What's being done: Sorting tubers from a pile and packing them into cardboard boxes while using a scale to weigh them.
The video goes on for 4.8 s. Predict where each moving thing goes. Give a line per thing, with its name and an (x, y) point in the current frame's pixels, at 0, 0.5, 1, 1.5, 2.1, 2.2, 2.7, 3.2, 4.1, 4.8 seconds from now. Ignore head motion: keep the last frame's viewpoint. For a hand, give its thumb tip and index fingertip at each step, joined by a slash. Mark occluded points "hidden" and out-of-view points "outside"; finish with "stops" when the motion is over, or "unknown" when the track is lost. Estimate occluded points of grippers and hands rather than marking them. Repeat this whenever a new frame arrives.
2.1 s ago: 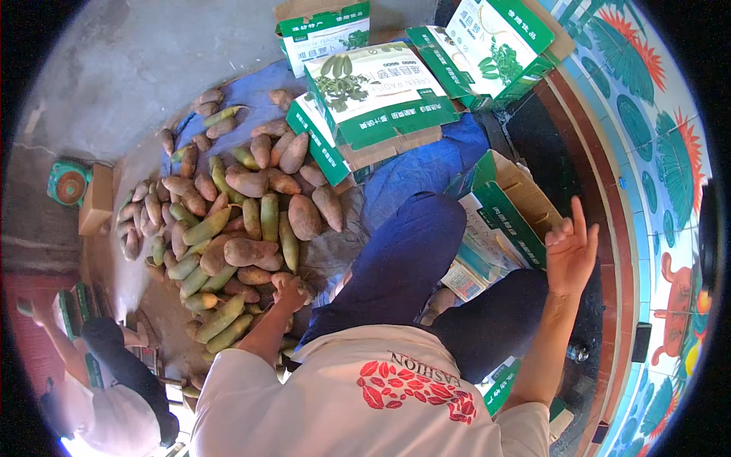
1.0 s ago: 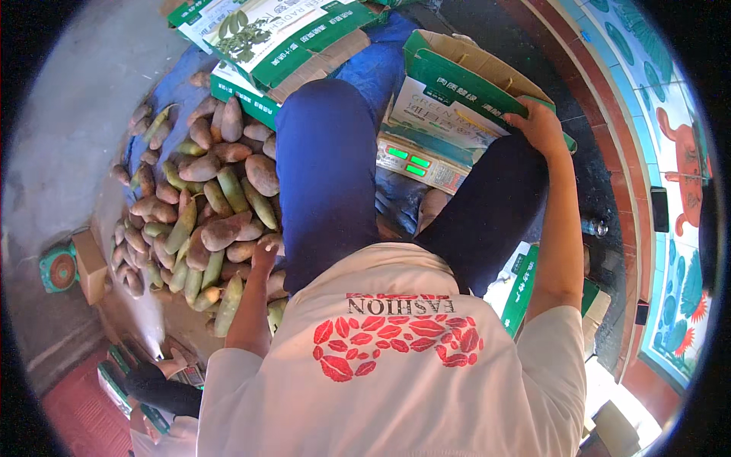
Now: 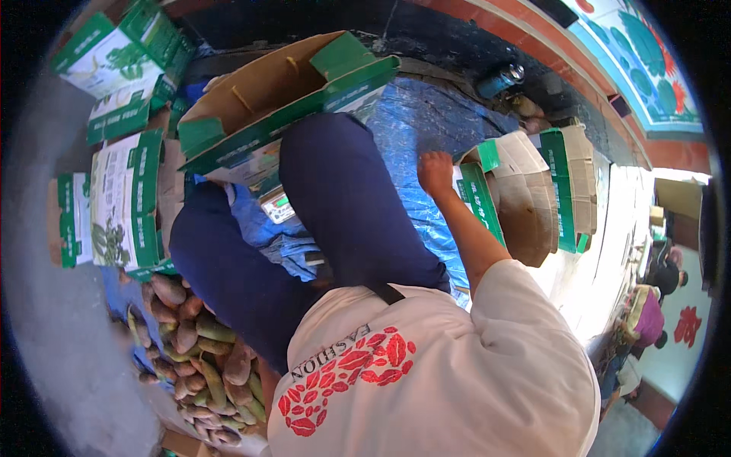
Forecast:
open green and white cardboard box: (508, 200) (504, 192) hidden hidden hidden hidden (540, 253) hidden hidden hidden
small brown sweet potato: hidden hidden (280, 341) (283, 342) (292, 330) (292, 333) (287, 336) stops
left hand: (281, 293)/(280, 289) (277, 295)/(278, 290) (285, 338)/(281, 334) (279, 332)/(281, 333) (288, 319)/(284, 319) (291, 325)/(286, 324) (268, 333)/(267, 328) (284, 330)/(280, 328) (285, 370)/(274, 372) (298, 340)/(278, 337)

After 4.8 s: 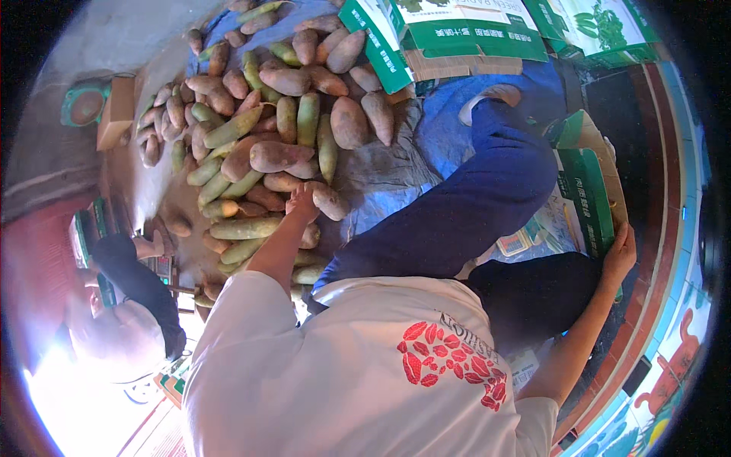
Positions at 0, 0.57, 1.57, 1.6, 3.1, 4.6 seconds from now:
small brown sweet potato: (328, 201) (315, 211) (315, 174) (319, 174) (598, 177) hidden
left hand: (317, 210)/(312, 186) (315, 219)/(308, 195) (325, 178)/(315, 171) (324, 171)/(313, 164) (587, 172)/(587, 165) (389, 167)/(390, 155)
right hand: (625, 225)/(626, 221) (624, 231)/(623, 229) (616, 218)/(615, 217) (615, 215)/(615, 215) (617, 220)/(611, 221) (616, 222)/(614, 227)

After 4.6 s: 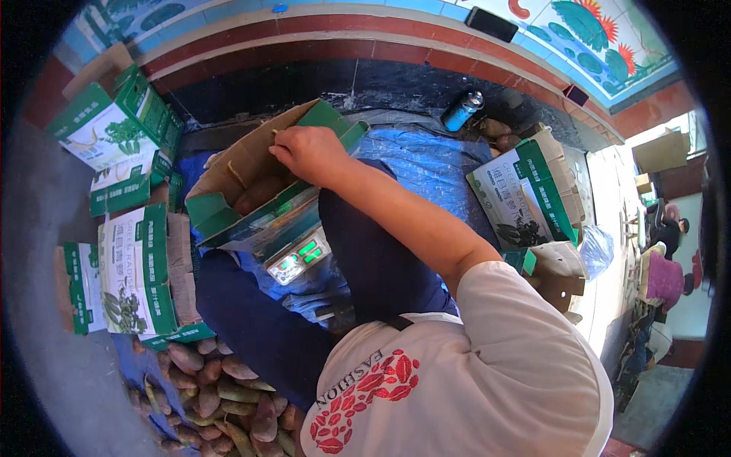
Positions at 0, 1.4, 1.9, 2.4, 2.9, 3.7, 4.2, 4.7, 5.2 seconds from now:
large tapered purple sweet potato: hidden hidden (341, 417) (341, 417) (343, 411) (306, 397) (270, 381) stops
left hand: (282, 337)/(274, 332) (339, 385)/(328, 382) (353, 394)/(349, 389) (345, 392)/(341, 388) (351, 387)/(345, 385) (309, 390)/(287, 394) (273, 393)/(257, 401) (376, 397)/(367, 391) (380, 386)/(371, 381)
right hand: (276, 153)/(287, 149) (296, 121)/(301, 118) (299, 113)/(306, 114) (304, 110)/(309, 110) (303, 107)/(310, 107) (303, 108)/(312, 108) (303, 111)/(309, 112) (303, 109)/(308, 109) (303, 108)/(311, 105)

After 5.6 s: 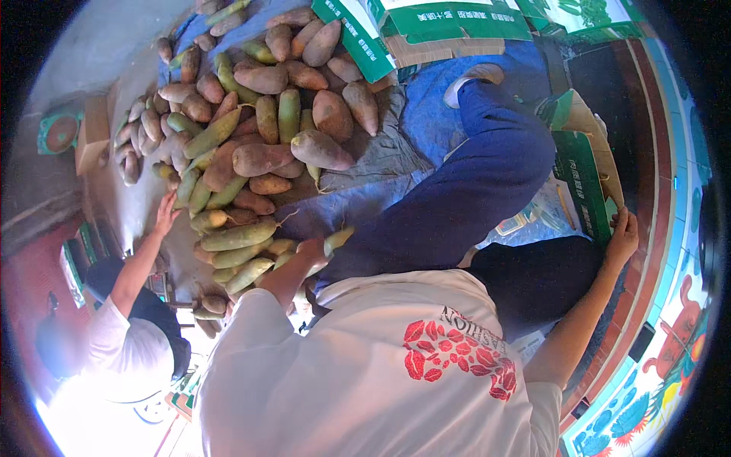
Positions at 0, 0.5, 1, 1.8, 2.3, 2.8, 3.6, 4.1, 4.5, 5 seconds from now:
green radish with thin root: (329, 246) (304, 174) (312, 178) (344, 192) (344, 192) (344, 192) (344, 192) (344, 192) (344, 192) hidden
left hand: (330, 258)/(325, 235) (315, 181)/(294, 170) (283, 161)/(260, 146) (301, 162)/(291, 132) (306, 160)/(292, 130) (306, 161)/(293, 132) (331, 117)/(318, 85) (360, 95)/(352, 57) (369, 102)/(349, 64) (460, 101)/(458, 51)
right hand: (626, 210)/(622, 211) (622, 212)/(620, 211) (620, 210)/(619, 209) (621, 211)/(617, 211) (623, 209)/(621, 209) (627, 204)/(626, 205) (625, 214)/(623, 215) (599, 222)/(598, 230) (596, 222)/(597, 228) (600, 218)/(599, 222)

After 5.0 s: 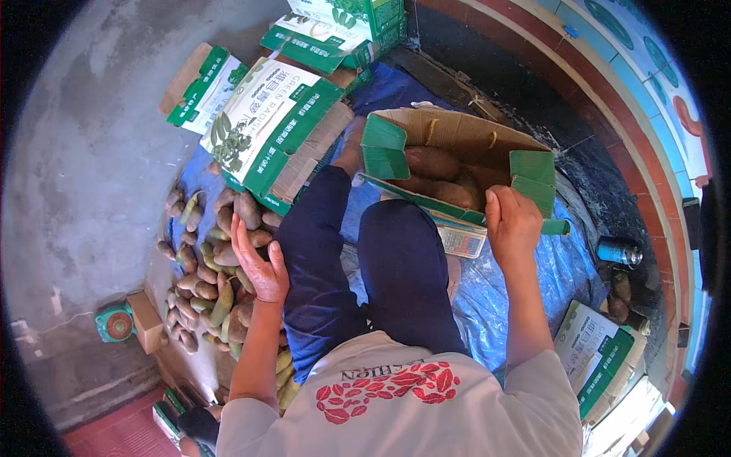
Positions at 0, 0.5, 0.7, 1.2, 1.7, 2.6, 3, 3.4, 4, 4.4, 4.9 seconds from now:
open green and white cardboard box: (457, 171) (458, 166) (457, 165) (460, 164) (452, 165) (455, 173) (444, 172) (459, 180) (554, 287) (543, 313) (571, 333)
left hand: (275, 240)/(243, 220) (282, 242)/(249, 223) (284, 239)/(250, 221) (280, 238)/(247, 222) (280, 239)/(248, 224) (298, 222)/(276, 197) (392, 188)/(414, 145) (406, 182)/(407, 169) (530, 291)/(535, 287) (542, 297)/(546, 295) (338, 189)/(343, 172)
right hand: (492, 194)/(498, 197) (498, 171)/(504, 176) (498, 168)/(503, 169) (500, 170)/(504, 172) (509, 127)/(511, 113) (507, 161)/(513, 159) (495, 159)/(493, 159) (512, 179)/(511, 179) (605, 309)/(603, 308) (581, 339)/(582, 340) (562, 263)/(570, 258)

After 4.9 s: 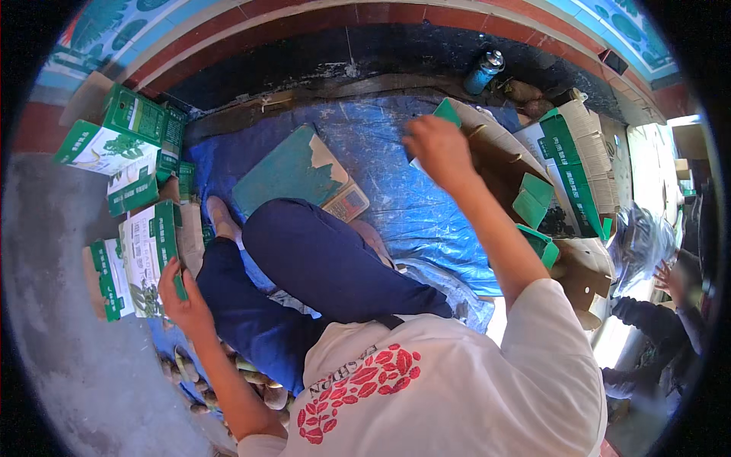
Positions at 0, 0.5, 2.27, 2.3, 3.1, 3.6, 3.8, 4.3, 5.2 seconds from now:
open green and white cardboard box: (497, 177) (480, 173) hidden hidden hidden hidden hidden hidden hidden
open green and white cardboard box: (568, 274) (568, 274) (262, 260) (248, 267) (164, 330) (157, 378) (166, 363) (167, 386) (157, 370)
green radish with thin root: hidden hidden (264, 392) (264, 392) (264, 392) (286, 379) (291, 376) (298, 369) (310, 368)
left hand: (190, 275)/(182, 263) (179, 309)/(168, 301) (210, 352)/(202, 350) (211, 354)/(203, 352) (246, 352)/(237, 351) (297, 351)/(293, 350) (301, 353)/(298, 353) (295, 366)/(294, 367) (298, 381)/(291, 377)
right hand: (411, 142)/(414, 130) (497, 118)/(501, 102) (365, 77)/(358, 73) (351, 79)/(345, 76) (255, 129)/(244, 117) (232, 197)/(219, 184) (234, 175)/(219, 169) (243, 205)/(233, 198) (257, 227)/(248, 219)

